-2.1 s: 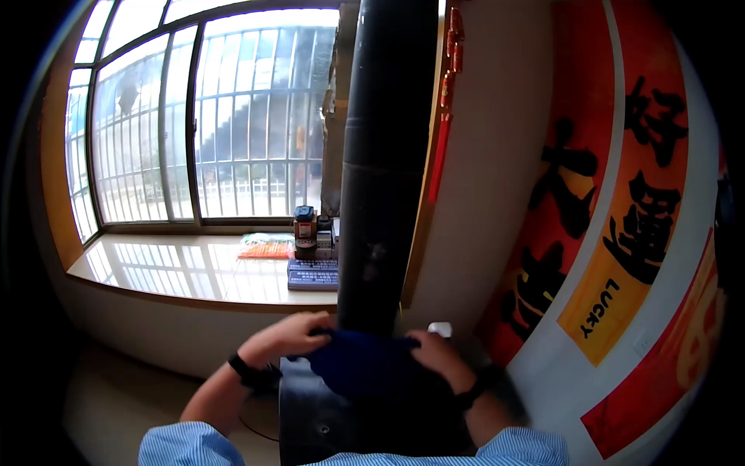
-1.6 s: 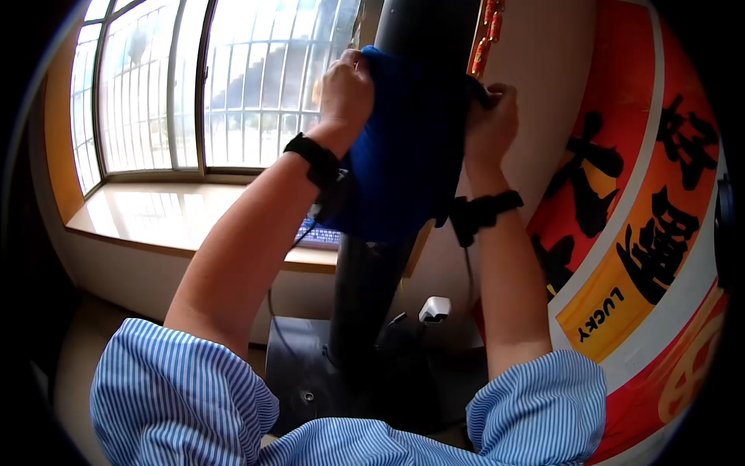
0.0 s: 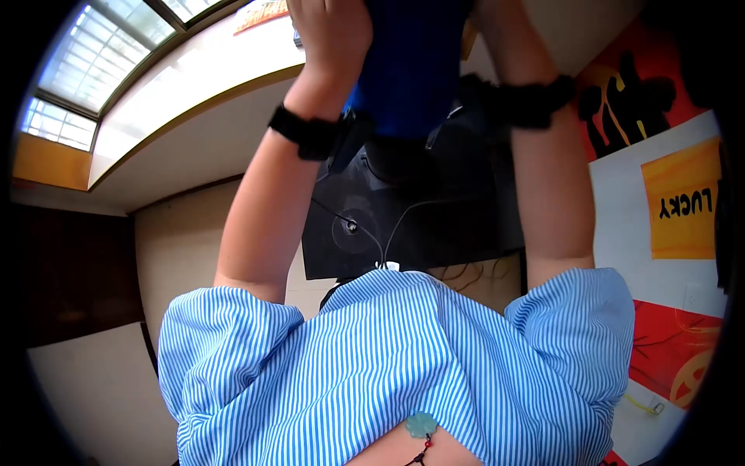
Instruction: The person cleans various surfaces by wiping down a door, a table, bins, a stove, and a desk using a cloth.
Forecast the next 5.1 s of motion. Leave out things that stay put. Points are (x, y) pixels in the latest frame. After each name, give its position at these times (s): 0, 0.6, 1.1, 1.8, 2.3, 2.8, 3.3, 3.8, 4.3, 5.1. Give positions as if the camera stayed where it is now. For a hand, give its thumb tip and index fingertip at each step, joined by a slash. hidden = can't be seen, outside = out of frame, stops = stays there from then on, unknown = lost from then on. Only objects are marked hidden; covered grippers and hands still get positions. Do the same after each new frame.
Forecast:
blue cloth: (405, 64) (387, 163) (394, 102) (385, 167) (402, 125) (379, 111) (372, 161) (323, 41) (347, 59) (498, 35)
left hand: outside (357, 137)/(356, 139) (329, 59)/(339, 42) (348, 133)/(346, 128) (338, 93)/(351, 78) (335, 55)/(355, 47) (362, 122)/(375, 114) outside outside/(383, 9) (370, 40)/(378, 15)
right hand: outside (429, 148)/(432, 137) (446, 81)/(446, 44) (419, 149)/(427, 137) (430, 126)/(442, 87) (399, 98)/(438, 66) (407, 178)/(413, 168) outside (338, 25)/(349, 10) unknown

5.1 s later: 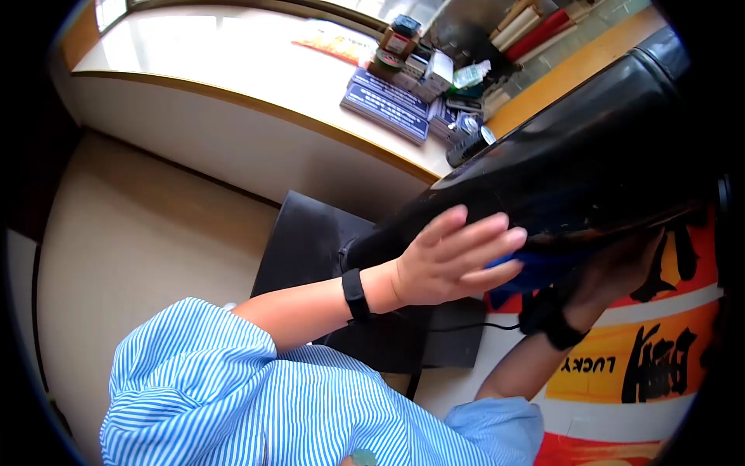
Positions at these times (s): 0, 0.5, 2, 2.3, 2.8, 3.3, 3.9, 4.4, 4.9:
blue cloth: (538, 268) (510, 235) (345, 334) (358, 336) (286, 314) (260, 326) (93, 218) (34, 226) hidden
left hand: (491, 259)/(517, 262) (477, 231)/(496, 225) (334, 346)/(328, 322) (343, 351)/(349, 331) (263, 333)/(277, 321) (223, 308)/(234, 306) (73, 211)/(74, 200) (32, 249)/(29, 237) unknown
right hand: (658, 239)/(650, 208) (570, 209)/(554, 181) (367, 335)/(380, 320) (380, 326)/(397, 314) (293, 291)/(298, 267) (303, 319)/(296, 312) (110, 209)/(113, 217) (41, 202)/(38, 199) unknown

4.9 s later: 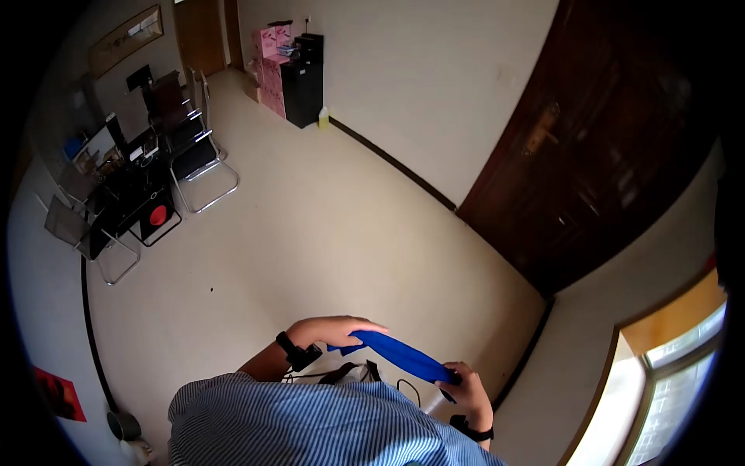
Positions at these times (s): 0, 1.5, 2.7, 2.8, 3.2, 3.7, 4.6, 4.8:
blue cloth: (398, 354) (318, 94) (248, 62) (248, 58) (237, 60) (209, 61) (186, 62) (178, 65)
left hand: (357, 343)/(387, 332) (302, 92)/(304, 91) (238, 66)/(238, 66) (237, 64)/(237, 63) (227, 65)/(227, 64) (199, 67)/(198, 68) (181, 68)/(179, 67) (179, 69)/(177, 69)
right hand: (436, 384)/(444, 368) (342, 94)/(340, 92) (262, 57)/(261, 58) (260, 53)/(260, 53) (248, 54)/(247, 55) (217, 55)/(217, 56) (184, 64)/(183, 65) (175, 64)/(174, 65)

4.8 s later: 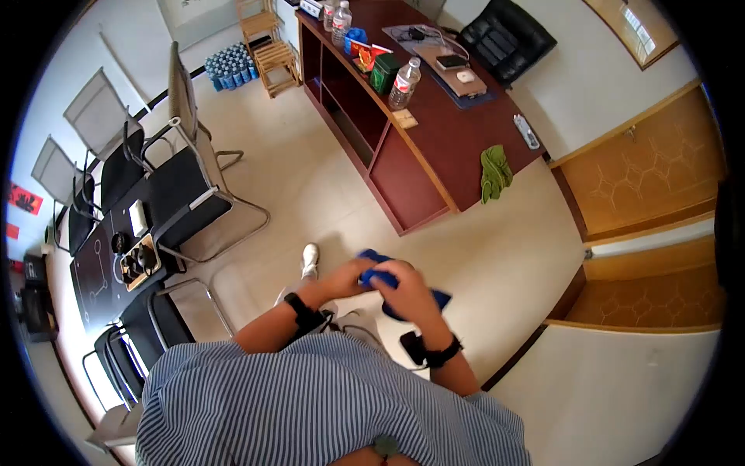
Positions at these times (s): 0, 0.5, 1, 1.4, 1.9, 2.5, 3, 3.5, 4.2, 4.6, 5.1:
blue cloth: (396, 283) (431, 203) (433, 171) (443, 179) (436, 162) (443, 193) (410, 164) (368, 117) stops
left hand: (373, 292)/(382, 271) (393, 214)/(401, 206) (392, 176)/(383, 173) (429, 177)/(440, 185) (407, 149)/(421, 156) (431, 190)/(432, 195) (394, 159)/(399, 161) (350, 129)/(354, 133) (396, 117)/(391, 114) (407, 122)/(406, 120) (407, 115)/(407, 111)
right hand: (375, 279)/(378, 267) (482, 213)/(485, 216) (420, 160)/(435, 142) (435, 184)/(447, 163) (418, 157)/(429, 135) (440, 195)/(433, 183) (406, 159)/(397, 148) (375, 122)/(367, 106) stops

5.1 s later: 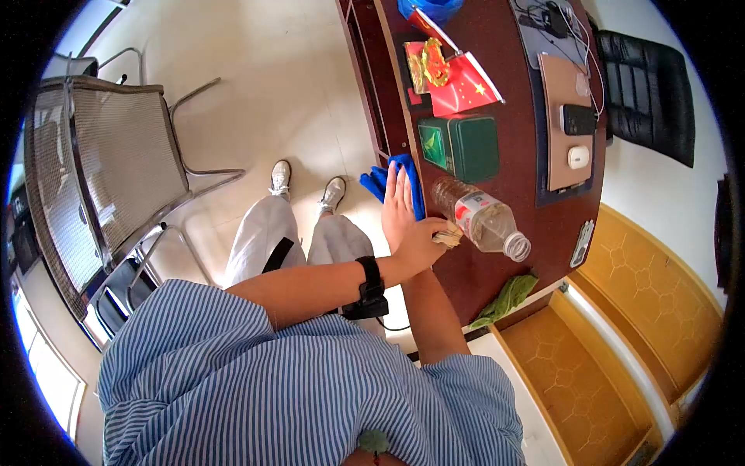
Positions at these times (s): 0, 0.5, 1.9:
blue cloth: (396, 182) (397, 184) (389, 148)
left hand: (444, 245)/(451, 228) (441, 245)/(446, 230) (345, 176)/(353, 160)
right hand: (396, 195)/(394, 164) (391, 194)/(393, 165) (384, 156)/(393, 123)

